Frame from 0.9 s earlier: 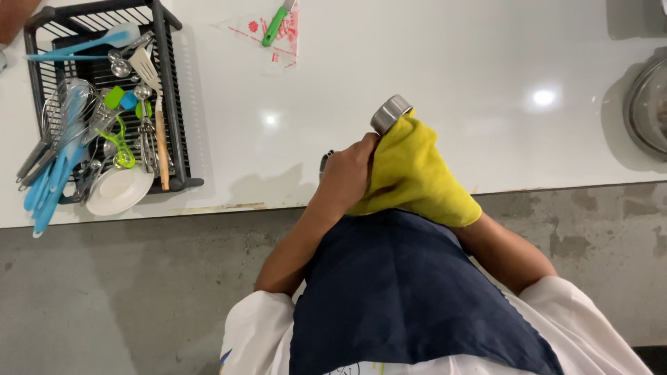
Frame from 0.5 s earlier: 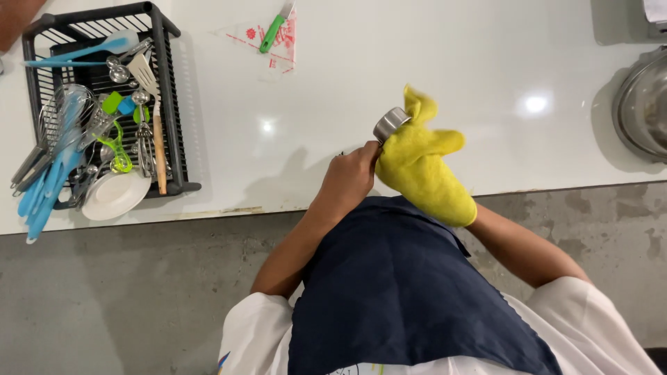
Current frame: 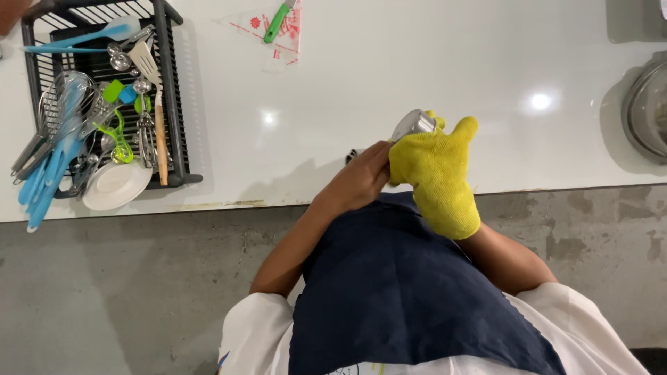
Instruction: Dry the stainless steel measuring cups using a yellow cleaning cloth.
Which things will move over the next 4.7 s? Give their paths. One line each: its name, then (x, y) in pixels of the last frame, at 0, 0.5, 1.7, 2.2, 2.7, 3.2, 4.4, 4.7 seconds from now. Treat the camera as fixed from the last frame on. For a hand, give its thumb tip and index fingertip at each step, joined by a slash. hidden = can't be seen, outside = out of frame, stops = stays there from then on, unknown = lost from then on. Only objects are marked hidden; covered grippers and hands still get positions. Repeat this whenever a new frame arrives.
stainless steel measuring cup: (413, 126) (399, 152) (384, 152) (379, 150) (384, 162) (403, 131) (421, 158) (415, 155)
yellow cleaning cloth: (438, 173) (428, 182) (422, 193) (438, 174) (415, 167) (429, 161) (431, 171) (440, 171)
left hand: (391, 168)/(401, 146) (402, 162)/(397, 139) (385, 157)/(387, 142) (367, 141)/(386, 141) (380, 152)/(383, 174) (386, 154)/(387, 168) (403, 160)/(403, 175) (402, 164)/(389, 180)
right hand: (407, 163)/(405, 165) (382, 174)/(381, 149) (380, 187)/(380, 184) (387, 175)/(395, 159) (382, 163)/(378, 142) (374, 161)/(385, 132) (388, 173)/(400, 151) (389, 174)/(402, 142)

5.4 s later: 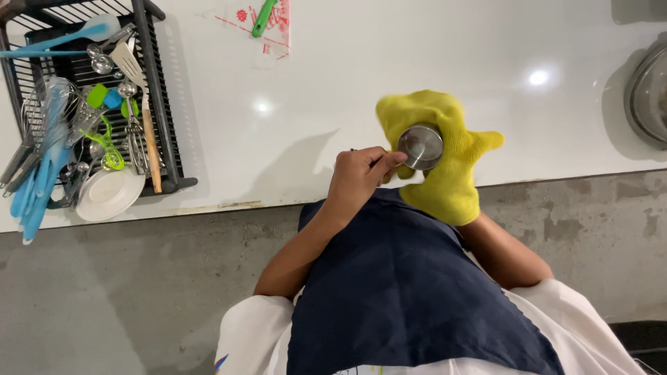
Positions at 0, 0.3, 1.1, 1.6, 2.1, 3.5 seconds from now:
stainless steel measuring cup: (420, 147) (419, 141) (408, 137) (386, 118) (368, 138) (350, 138)
yellow cleaning cloth: (444, 158) (433, 169) (441, 151) (407, 169) (402, 179) (407, 160)
left hand: (405, 155)/(398, 170) (404, 152)/(390, 164) (396, 149)/(379, 165) (388, 141)/(361, 161) (376, 133)/(390, 115) (336, 120)/(352, 117)
right hand: (405, 184)/(421, 139) (387, 181)/(399, 160) (400, 159)/(413, 111) (383, 163)/(387, 160) (381, 161)/(386, 153) (381, 152)/(379, 140)

